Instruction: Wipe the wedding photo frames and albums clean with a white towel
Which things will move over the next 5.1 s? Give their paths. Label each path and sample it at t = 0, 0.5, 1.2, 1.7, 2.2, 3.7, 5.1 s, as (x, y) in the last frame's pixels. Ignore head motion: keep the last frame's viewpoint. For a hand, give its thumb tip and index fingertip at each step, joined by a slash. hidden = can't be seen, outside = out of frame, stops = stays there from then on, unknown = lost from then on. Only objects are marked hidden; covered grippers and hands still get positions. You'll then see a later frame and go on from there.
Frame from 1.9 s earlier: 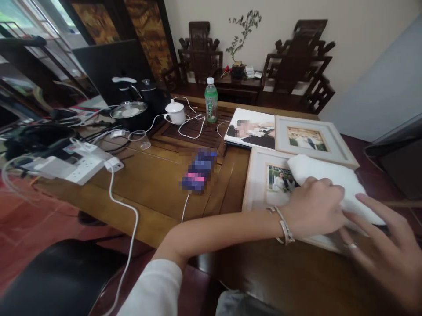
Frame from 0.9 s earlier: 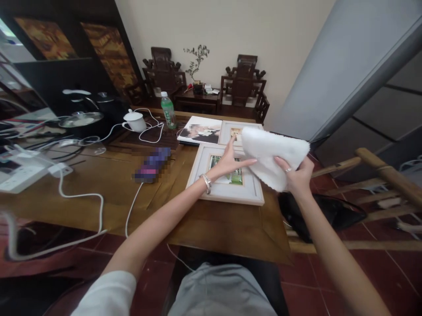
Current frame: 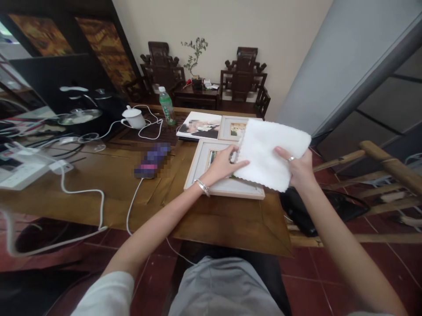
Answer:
white towel: (271, 154) (284, 157) (259, 163) (252, 146) (256, 178) (252, 147) (242, 186)
left hand: (248, 162)/(242, 153) (238, 155)/(236, 152) (203, 164)/(208, 158) (198, 166)/(209, 160) (200, 165)/(208, 157) (204, 164)/(209, 157) (206, 165)/(209, 157)
right hand: (273, 148)/(280, 138) (304, 132)/(310, 148) (258, 182)/(249, 176) (250, 159)/(237, 152) (256, 195)/(237, 188) (245, 160)/(234, 151) (243, 202)/(224, 198)

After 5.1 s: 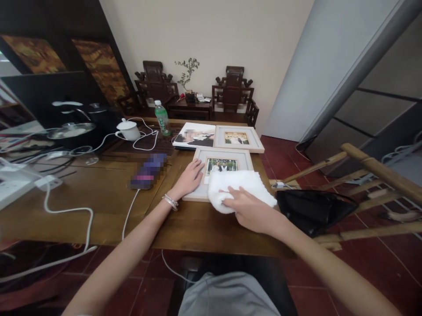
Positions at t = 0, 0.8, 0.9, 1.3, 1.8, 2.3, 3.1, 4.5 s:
white towel: (239, 190) (240, 173) (239, 182) (231, 161) (219, 171) (235, 183) (259, 171) (253, 152)
left hand: (202, 172)/(205, 165) (202, 173)/(205, 165) (202, 173)/(204, 165) (202, 172)/(205, 165) (199, 164)/(200, 157) (195, 174)/(206, 165) (195, 175)/(207, 165) (199, 172)/(204, 164)
right hand: (241, 206)/(223, 204) (236, 187)/(222, 184) (236, 196)/(220, 195) (226, 175)/(212, 169) (212, 186)/(202, 186) (227, 201)/(214, 197) (254, 185)/(241, 180) (244, 161)/(236, 161)

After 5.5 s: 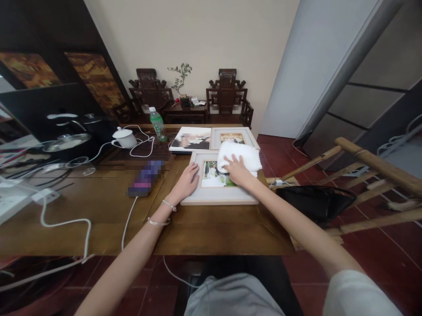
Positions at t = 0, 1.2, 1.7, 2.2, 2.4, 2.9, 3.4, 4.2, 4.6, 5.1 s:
white towel: (239, 158) (240, 179) (240, 158) (237, 184) (232, 187) (239, 158) (239, 183) (241, 180) (240, 166) (240, 179)
right hand: (235, 172)/(224, 168) (237, 195)/(222, 193) (237, 173)/(225, 167) (236, 201)/(219, 199) (234, 204)/(216, 202) (235, 173)/(224, 168) (241, 202)/(224, 201) (239, 197)/(223, 193) (240, 182)/(227, 178) (241, 196)/(226, 194)

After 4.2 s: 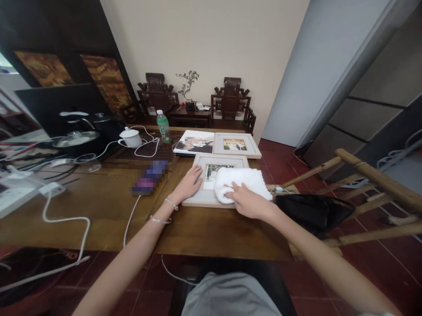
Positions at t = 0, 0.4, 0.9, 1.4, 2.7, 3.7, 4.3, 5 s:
white towel: (241, 184) (241, 171) (241, 184) (242, 163) (237, 183) (224, 187) (218, 163) (237, 188)
left hand: (202, 178)/(204, 170) (202, 178)/(204, 170) (203, 178)/(204, 170) (202, 178)/(203, 170) (202, 178)/(203, 170) (201, 176)/(203, 169) (201, 170)/(201, 162) (200, 177)/(203, 169)
right hand: (239, 201)/(223, 197) (240, 187)/(228, 182) (241, 200)/(226, 198) (237, 178)/(227, 171) (235, 198)/(220, 196) (219, 203)/(205, 200) (208, 175)/(202, 172) (228, 208)/(216, 202)

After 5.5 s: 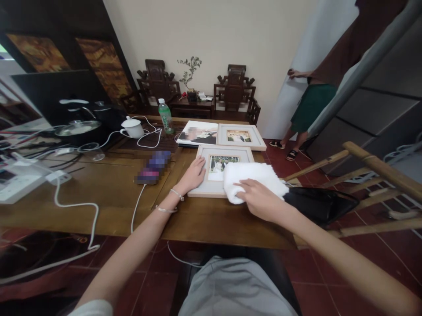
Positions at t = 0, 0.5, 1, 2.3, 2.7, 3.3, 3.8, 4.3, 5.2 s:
white towel: (253, 182) (230, 180) (243, 181) (256, 168) (230, 146) (259, 152) (253, 171) (248, 163) (246, 160)
right hand: (248, 198)/(235, 198) (225, 198)/(213, 196) (240, 199)/(227, 197) (254, 183)/(242, 179) (229, 158)/(218, 154) (251, 162)/(244, 162) (251, 184)/(239, 182) (240, 176)/(231, 172) (244, 174)/(229, 169)

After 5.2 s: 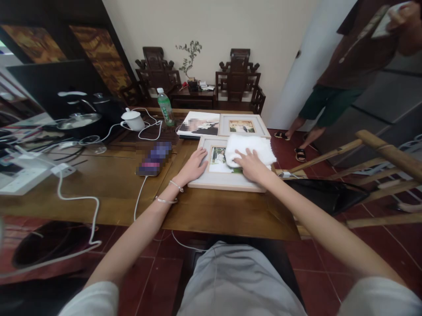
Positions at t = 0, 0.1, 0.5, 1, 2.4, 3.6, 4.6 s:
white towel: (249, 151) (251, 161) (249, 156) (251, 164) (243, 151) (229, 145) (226, 158)
left hand: (207, 161)/(209, 153) (208, 161)/(209, 153) (208, 161)/(209, 153) (208, 161)/(208, 153) (207, 161)/(209, 153) (207, 154)/(210, 147) (206, 153)/(206, 144)
right hand: (247, 166)/(232, 160) (249, 176)/(233, 171) (248, 171)/(232, 165) (247, 177)/(234, 176) (239, 166)/(227, 159) (221, 159)/(213, 156) (220, 173)/(208, 171)

